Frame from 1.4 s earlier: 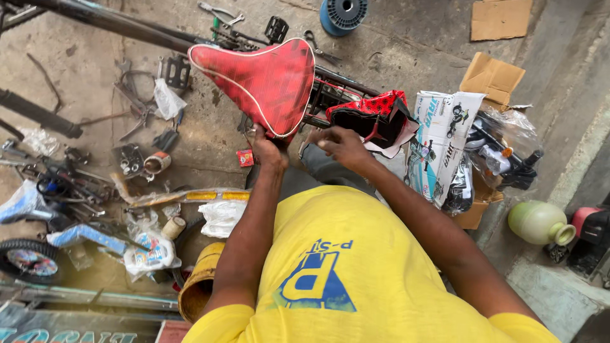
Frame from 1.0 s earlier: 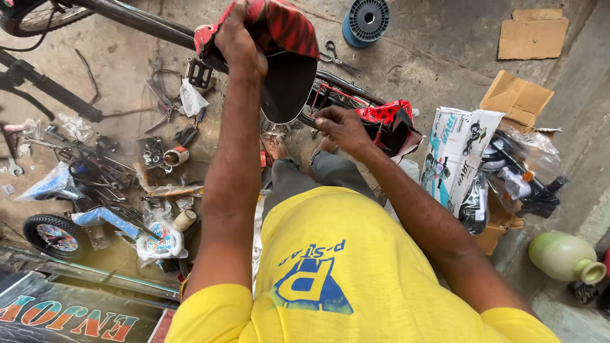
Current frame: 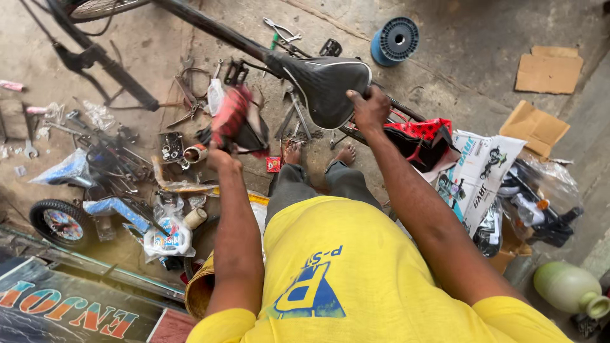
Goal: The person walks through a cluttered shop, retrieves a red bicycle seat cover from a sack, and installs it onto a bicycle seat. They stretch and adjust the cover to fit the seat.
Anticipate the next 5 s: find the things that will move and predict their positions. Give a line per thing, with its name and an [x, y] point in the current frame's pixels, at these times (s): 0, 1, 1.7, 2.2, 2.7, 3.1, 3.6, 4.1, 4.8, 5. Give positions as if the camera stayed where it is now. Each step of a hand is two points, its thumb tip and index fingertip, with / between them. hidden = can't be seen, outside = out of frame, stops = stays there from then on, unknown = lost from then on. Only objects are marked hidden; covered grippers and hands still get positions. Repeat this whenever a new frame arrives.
red patterned seat cover with white piping: [235, 119] [269, 106] [239, 113] [229, 119] [237, 131] [275, 130] [281, 119] [268, 127] [257, 157] [252, 154]
black bicycle: [281, 65] [266, 60] [266, 60] [266, 60] [266, 60] [266, 60] [266, 60] [266, 60] [277, 45] [276, 40]
brown foam seat padding: hidden hidden hidden hidden hidden [266, 114] [287, 137] [295, 123] [300, 148] [300, 148]
left hand: [205, 130]/[212, 127] [252, 153]/[249, 138] [223, 125]/[207, 108] [200, 140]/[191, 124] [200, 144]/[201, 128] [236, 122]/[215, 97] [269, 78]/[269, 75] [277, 88]/[274, 94] [238, 108]/[225, 113] [239, 120]/[237, 121]
right hand: [349, 94]/[361, 98] [318, 51]/[290, 57] [251, 104]/[241, 96] [263, 176]/[260, 149] [276, 105]/[277, 87] [281, 114]/[275, 105] [292, 116]/[299, 104] [288, 126]/[287, 113] [311, 111]/[322, 75] [315, 112]/[326, 77]

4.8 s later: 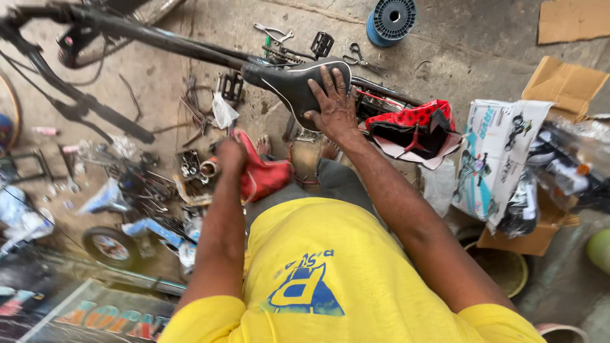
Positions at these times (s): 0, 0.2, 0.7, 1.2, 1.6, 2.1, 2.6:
red patterned seat cover with white piping: [261, 173] [256, 171] [217, 90] [270, 113] [270, 113] hidden hidden
black bicycle: [250, 71] [248, 66] [236, 77] [247, 79] [250, 75] [256, 73] [266, 73]
left hand: [236, 128]/[226, 135] [239, 139]/[239, 140] [232, 107]/[235, 97] [261, 60]/[249, 57] [275, 74]/[268, 61] [286, 107]/[292, 69] [288, 103]/[284, 70]
right hand: [306, 119]/[310, 82] [311, 119]/[315, 83] [322, 114]/[325, 82] [340, 96]/[366, 92] [346, 99]/[357, 97] [358, 101]/[360, 107] [357, 133]/[367, 129]

